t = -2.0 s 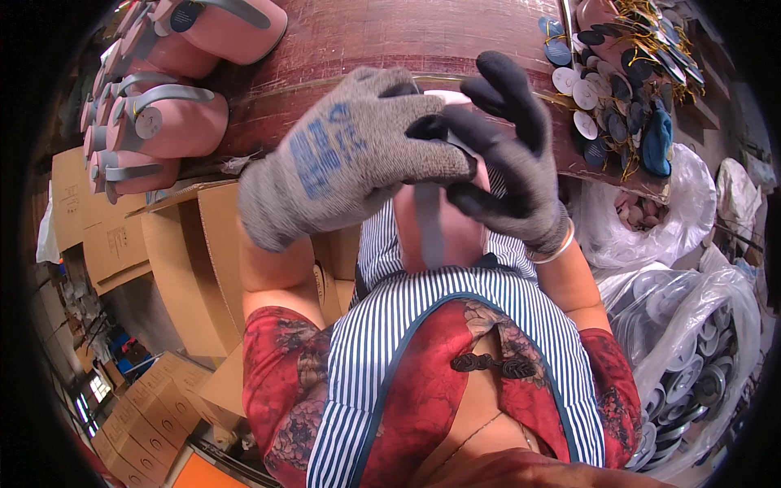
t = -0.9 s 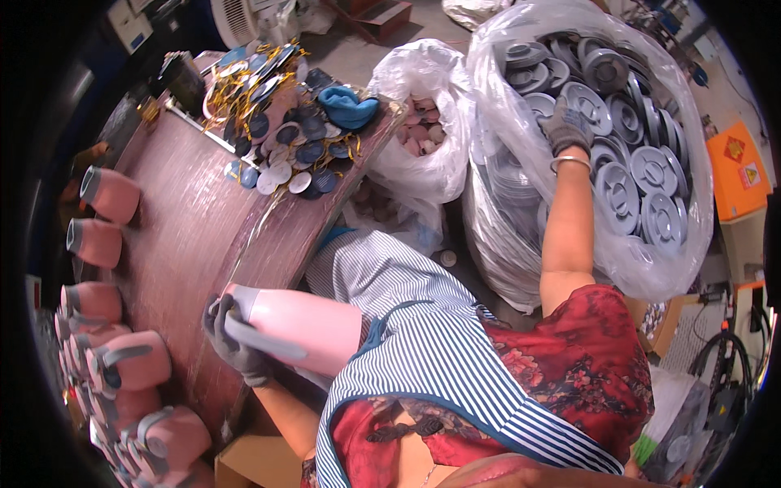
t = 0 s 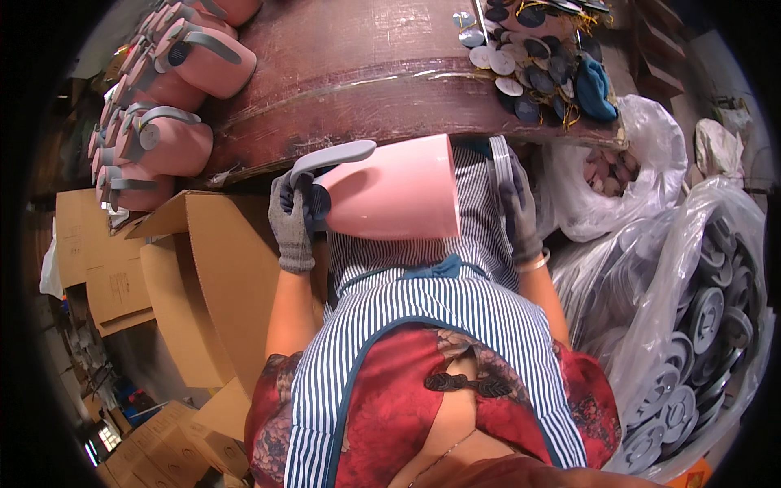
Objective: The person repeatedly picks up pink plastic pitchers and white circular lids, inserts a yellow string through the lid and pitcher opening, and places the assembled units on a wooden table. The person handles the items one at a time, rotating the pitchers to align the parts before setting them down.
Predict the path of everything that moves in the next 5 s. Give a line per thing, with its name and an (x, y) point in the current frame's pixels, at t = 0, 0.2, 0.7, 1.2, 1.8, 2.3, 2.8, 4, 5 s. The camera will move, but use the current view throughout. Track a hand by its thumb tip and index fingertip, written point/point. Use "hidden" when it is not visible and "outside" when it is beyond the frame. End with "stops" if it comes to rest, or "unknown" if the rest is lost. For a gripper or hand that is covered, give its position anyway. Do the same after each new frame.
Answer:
pink pitcher with grey handle: (384, 189) (392, 187) (375, 195) (202, 105) (191, 94) stops
pink pitcher with grey handle: outside outside outside outside outside outside (384, 21) (377, 123) (402, 125)
grey round pitcher base: (502, 178) (479, 173) hidden hidden hidden hidden hidden hidden hidden
left hand: (301, 178)/(303, 171) (298, 168)/(305, 164) (345, 242)/(353, 229) (196, 81)/(200, 75) outside outside (349, 7)/outside (328, 98)/(316, 73) (360, 103)/(334, 80)
right hand: (498, 187)/(504, 155) (472, 234)/(487, 152) (487, 138)/(423, 148) (466, 139)/(430, 148) (426, 130)/(422, 108) (427, 158)/(418, 137) (514, 179)/(528, 161) (590, 175)/(596, 182) (602, 180)/(609, 181)

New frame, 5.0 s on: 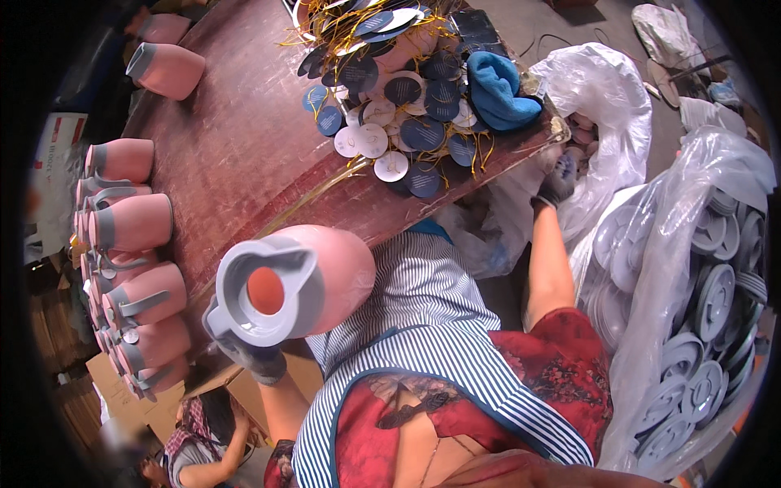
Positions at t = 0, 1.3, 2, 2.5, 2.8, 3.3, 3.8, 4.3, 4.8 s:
pink pitcher with grey handle: (305, 281) (332, 340) (326, 360) (322, 371) (333, 361) (308, 344) (314, 333) (317, 331) (300, 335)
pink pitcher lid: hidden (322, 349) (332, 381) (333, 367) (296, 342) (247, 301) (256, 286) (261, 276) (239, 307)
round navy tag with gold string: hidden hidden hidden hidden hidden (405, 169) (316, 285) (307, 286) (288, 320)
left hand: (254, 308)/(226, 294) (290, 329)/(276, 311) (287, 337)/(273, 315) (274, 364)/(281, 339) (300, 342)/(295, 323) (290, 355)/(293, 317) (309, 342)/(294, 316) (310, 324)/(299, 305) (235, 352)/(240, 347)
right hand: (559, 158)/(568, 153) (355, 399)/(275, 324) (334, 396)/(289, 356) (398, 402)/(332, 395) (301, 338)/(276, 305) (398, 156)/(391, 136) (318, 286)/(317, 259) (316, 294)/(314, 268) (310, 305)/(300, 290)

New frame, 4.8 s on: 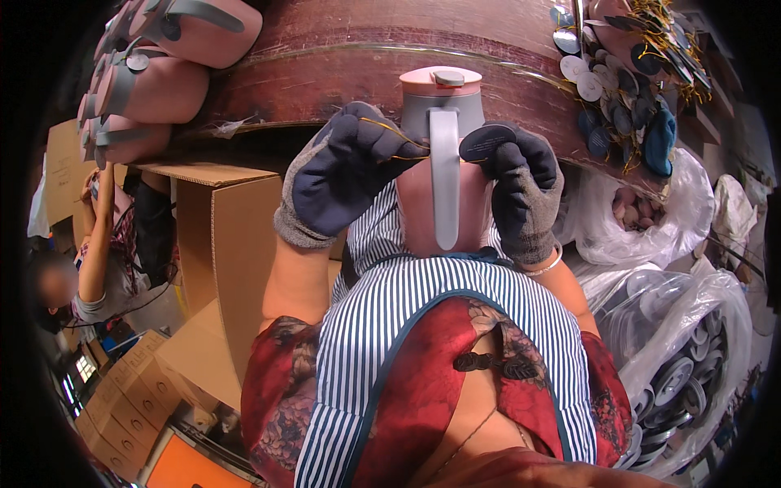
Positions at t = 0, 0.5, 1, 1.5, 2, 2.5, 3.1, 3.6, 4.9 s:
pink pitcher with grey handle: (442, 168) (472, 150) (433, 178) (456, 184) (407, 157) (422, 169) (475, 183) (458, 186) (453, 171)
grey round pitcher base: hidden hidden (628, 433) (616, 426) (588, 233) (543, 203) (588, 238) (566, 226) (595, 223)
pink pitcher lid: (441, 79) (476, 71) (442, 71) (475, 85) hidden hidden hidden hidden hidden
round navy tag with gold string: (484, 143) (447, 113) (389, 114) (351, 118) (325, 122) (353, 158) (372, 154) (360, 159) (325, 163)
left hand: (347, 127)/(374, 124) (381, 122)/(410, 96) (393, 148)/(419, 73) (462, 129)/(479, 92) (318, 96)/(322, 91) (340, 133)/(339, 128) (350, 118)/(348, 110) (327, 118)/(323, 107) (288, 115)/(293, 94)
right hand: (503, 149)/(497, 127) (442, 171)/(447, 114) (409, 100)/(412, 88) (623, 397)/(633, 422) (566, 261)/(593, 242) (530, 209)/(550, 180) (554, 300)/(581, 213) (570, 239)/(560, 167) (592, 271)/(605, 129)

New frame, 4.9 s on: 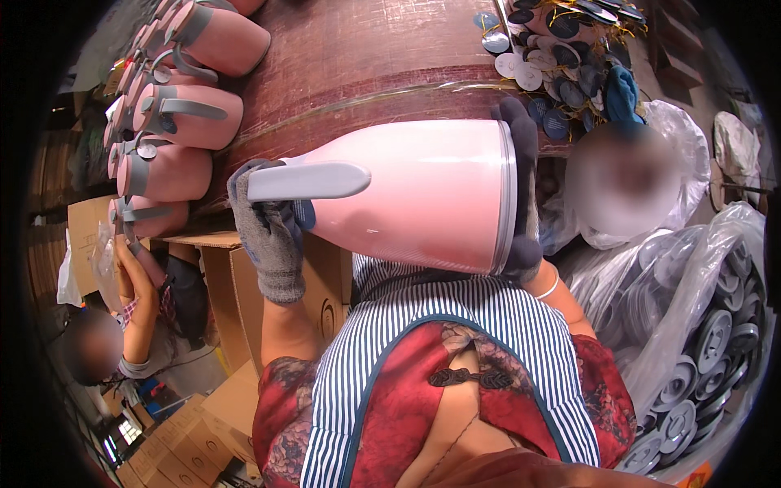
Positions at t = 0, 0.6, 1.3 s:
pink pitcher with grey handle: (400, 195) (415, 173) (381, 193)
grey round pitcher base: (506, 196) (537, 175) hidden
round navy tag with gold string: (304, 213) (307, 176) hidden
left hand: (267, 183)/(269, 166) (273, 147)/(278, 128) (314, 187)/(311, 159)
right hand: (515, 241)/(517, 110) (545, 246)/(540, 105) (483, 157)/(442, 157)

